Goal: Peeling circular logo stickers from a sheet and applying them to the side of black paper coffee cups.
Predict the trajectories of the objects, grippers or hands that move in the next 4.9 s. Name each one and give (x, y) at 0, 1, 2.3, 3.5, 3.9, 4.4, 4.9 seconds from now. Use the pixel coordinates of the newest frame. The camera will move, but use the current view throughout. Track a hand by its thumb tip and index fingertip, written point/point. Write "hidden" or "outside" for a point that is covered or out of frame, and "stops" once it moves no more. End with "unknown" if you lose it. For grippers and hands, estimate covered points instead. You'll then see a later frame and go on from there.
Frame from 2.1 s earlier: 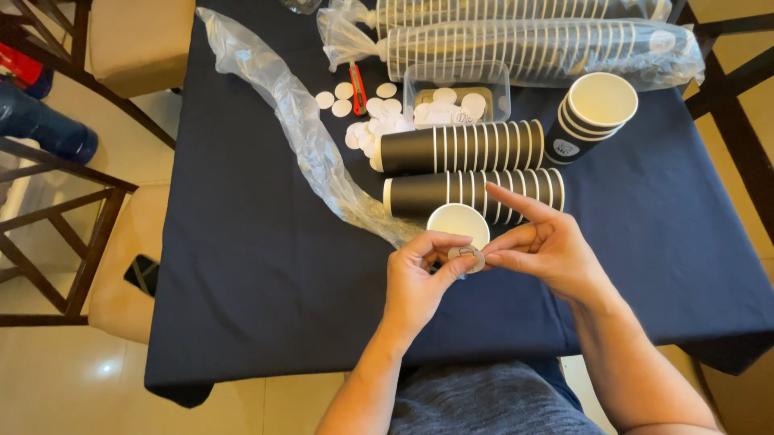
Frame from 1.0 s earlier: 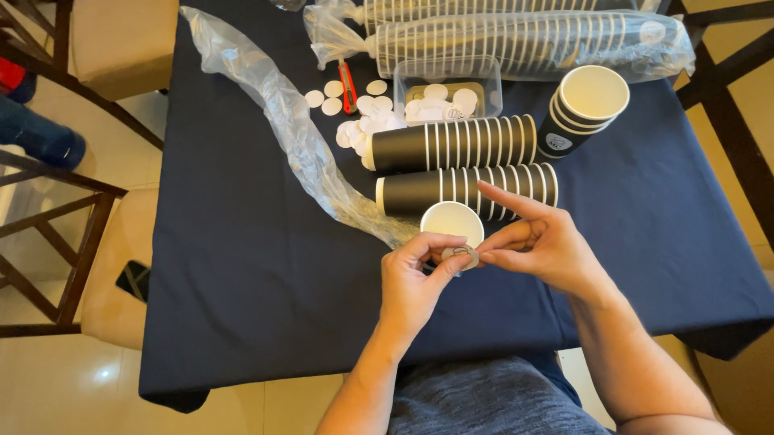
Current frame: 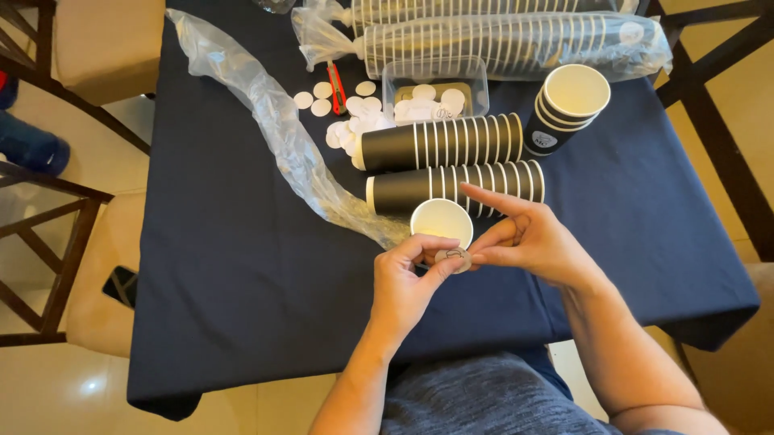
left hand: (470, 261)/(461, 242) (468, 263)/(460, 244) (469, 253)/(450, 249) (443, 252)/(457, 212) (448, 257)/(453, 214) (437, 252)/(425, 201) (433, 252)/(422, 203)
right hand: (475, 264)/(464, 190) (475, 266)/(462, 187) (475, 265)/(467, 186) (467, 267)/(466, 181) (471, 264)/(470, 177) (461, 253)/(457, 247) (450, 256)/(452, 249)

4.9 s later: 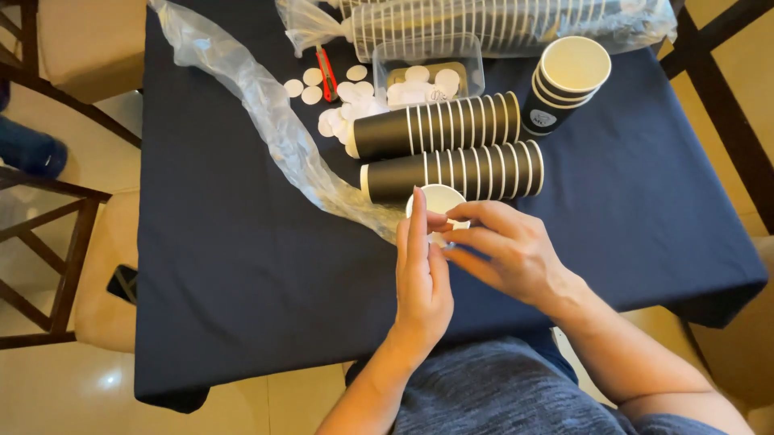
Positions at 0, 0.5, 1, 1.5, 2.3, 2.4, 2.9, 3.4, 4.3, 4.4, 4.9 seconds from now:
black paper cup: (439, 208) (439, 208) (439, 208) (439, 208) (439, 208) (439, 208) (422, 219) (427, 220) stops
round white logo sticker: (440, 240) (436, 239) (443, 228) (483, 172) (476, 202) (476, 205) (497, 208) (490, 217) (482, 225) (474, 232) (483, 219)
left hand: (428, 242)/(415, 192) (441, 243)/(418, 191) (436, 222)/(419, 182) (318, 133)/(314, 115) (390, 214)/(377, 156) (433, 261)/(389, 176) (451, 256)/(408, 186) (440, 223)/(412, 172) (461, 241)/(419, 180) (447, 223)/(410, 178) (431, 216)/(401, 170)
right hand: (445, 245)/(448, 238) (445, 233)/(448, 233) (451, 215)/(454, 220) (505, 175)/(504, 177) (490, 194)/(489, 195) (491, 195)/(490, 200) (508, 200)/(504, 210) (500, 208)/(502, 217) (486, 216)/(487, 222) (483, 223)/(482, 227) (487, 209)/(488, 217)

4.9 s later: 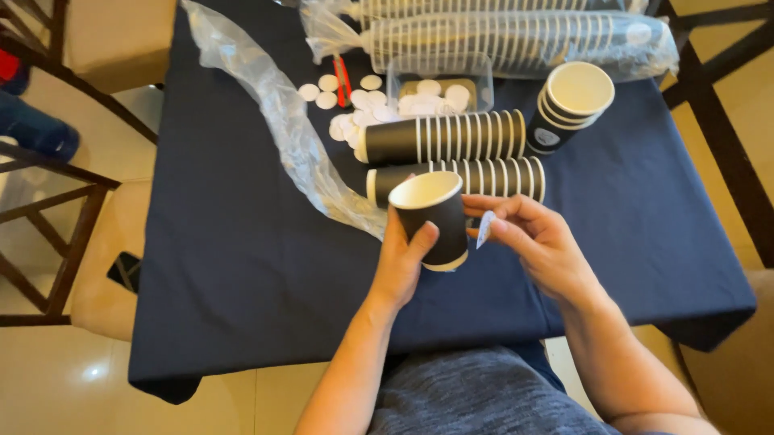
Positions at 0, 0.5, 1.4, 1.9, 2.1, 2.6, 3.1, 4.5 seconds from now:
black paper cup: (433, 220) (443, 222) (445, 227) (445, 228) (445, 228) (446, 227) (446, 228) (457, 241)
round white logo sticker: (485, 228) (463, 238) (455, 238) (455, 240) (454, 239) (454, 239) (454, 240) (459, 253)
left hand: (434, 222)/(408, 176) (439, 226)/(410, 183) (431, 223)/(406, 186) (436, 227)/(405, 186) (436, 228)/(405, 186) (453, 243)/(408, 185) (457, 238)/(404, 186) (433, 233)/(422, 196)
right hand: (490, 218)/(490, 227) (477, 232)/(478, 232) (473, 231)/(476, 235) (472, 232)/(476, 238) (471, 232)/(476, 237) (472, 234)/(477, 238) (464, 234)/(475, 234) (451, 243)/(466, 209)

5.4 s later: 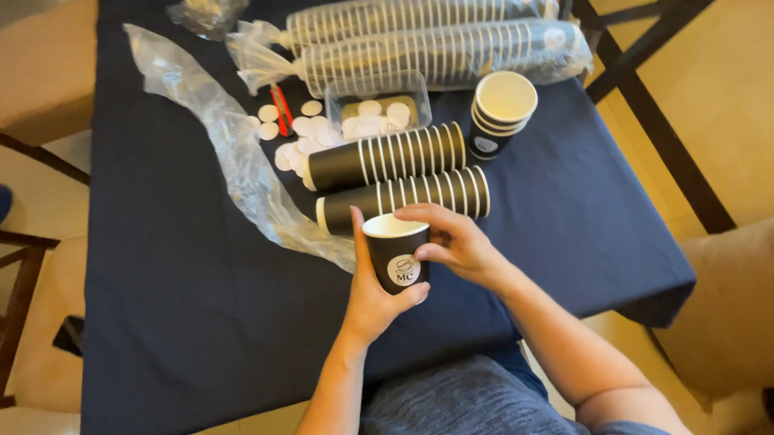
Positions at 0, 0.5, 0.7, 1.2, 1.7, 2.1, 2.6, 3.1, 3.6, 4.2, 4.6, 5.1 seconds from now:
black paper cup: (398, 251) (422, 252) (510, 116) (511, 91) stops
black paper cup: (347, 209) (347, 209) (347, 209) (347, 209) (356, 209) (358, 220) (290, 236) (342, 236) (345, 255) (373, 258) (398, 271) (424, 284)
round white logo sticker: (404, 269) (425, 276) (488, 149) hidden hidden hidden hidden hidden hidden hidden hidden hidden
round white logo sticker: hidden hidden hidden hidden hidden hidden hidden hidden hidden hidden (388, 113) (436, 197)
empty clear plastic sleeve: (238, 157) (238, 157) (238, 157) (238, 157) (238, 157) (238, 157) (261, 153) (260, 144) stops
left hand: (434, 289)/(356, 209) (447, 300)/(369, 208) (410, 269)/(373, 214) (348, 237)/(348, 214) (355, 246)/(353, 185) (353, 241)/(346, 198) (307, 263)/(265, 237) (331, 250)/(349, 220) (326, 278)/(379, 243) (382, 298)/(377, 237) (411, 311)/(392, 248) (440, 311)/(409, 252)
right hand: (412, 253)/(399, 214) (416, 266)/(413, 218) (505, 129)/(536, 75) (482, 95)/(536, 25) (405, 236)/(390, 172) (409, 240)/(393, 182) (407, 233)/(401, 171) (362, 164)/(360, 144) (377, 139)/(369, 122) (384, 121)/(385, 119) (394, 116)/(401, 113) (430, 204)/(439, 194)

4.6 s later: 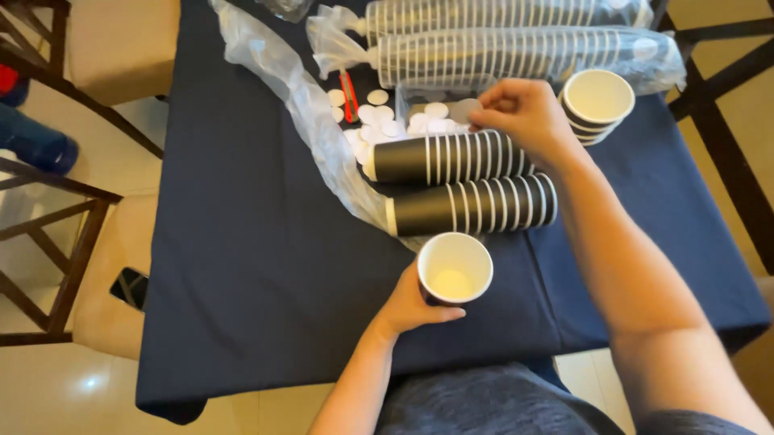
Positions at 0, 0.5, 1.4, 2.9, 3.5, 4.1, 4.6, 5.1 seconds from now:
black paper cup: (452, 271) (480, 287) (474, 272) stops
round white logo sticker: (464, 111) (508, 202) (490, 254) (477, 283) (484, 291) stops
left hand: (460, 312)/(446, 246) (491, 317)/(466, 253) (491, 305)/(454, 266) (498, 287)/(486, 265) (507, 296)/(497, 268) (501, 292)/(492, 265) stops
right hand: (470, 116)/(478, 113) (501, 208)/(513, 200) (501, 252)/(500, 257) (500, 287)/(503, 223) (504, 298)/(501, 226) (502, 298)/(502, 225) (503, 298)/(506, 220) (505, 296)/(509, 216)

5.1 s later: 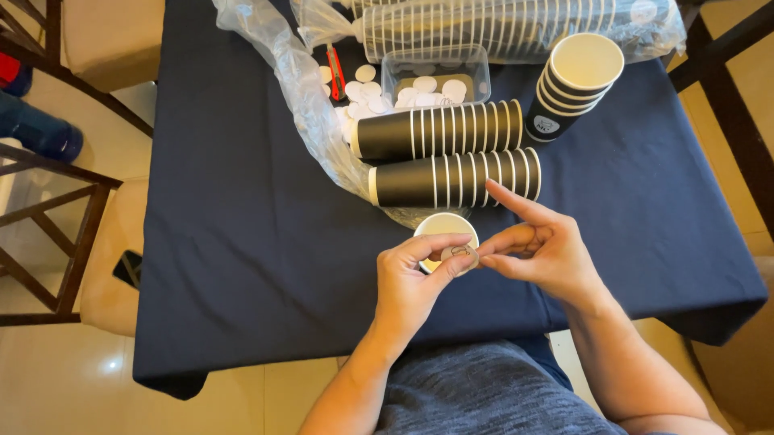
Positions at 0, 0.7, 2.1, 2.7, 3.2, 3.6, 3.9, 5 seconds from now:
round white logo sticker: (460, 259) (458, 255) (454, 258) (455, 251) (459, 249) (477, 246) (476, 248) (507, 208)
left hand: (476, 257)/(469, 236) (474, 256)/(465, 237) (471, 266)/(471, 246) (471, 254)/(463, 241) (476, 252)/(467, 240) (460, 231)/(478, 232) (477, 241)/(474, 230) (377, 170)/(381, 147)
right hand: (483, 265)/(488, 185) (480, 263)/(487, 182) (472, 261)/(475, 230) (476, 249)/(474, 243) (474, 246)/(481, 249) (483, 236)/(487, 240) (476, 239)/(481, 243) (522, 204)/(524, 210)

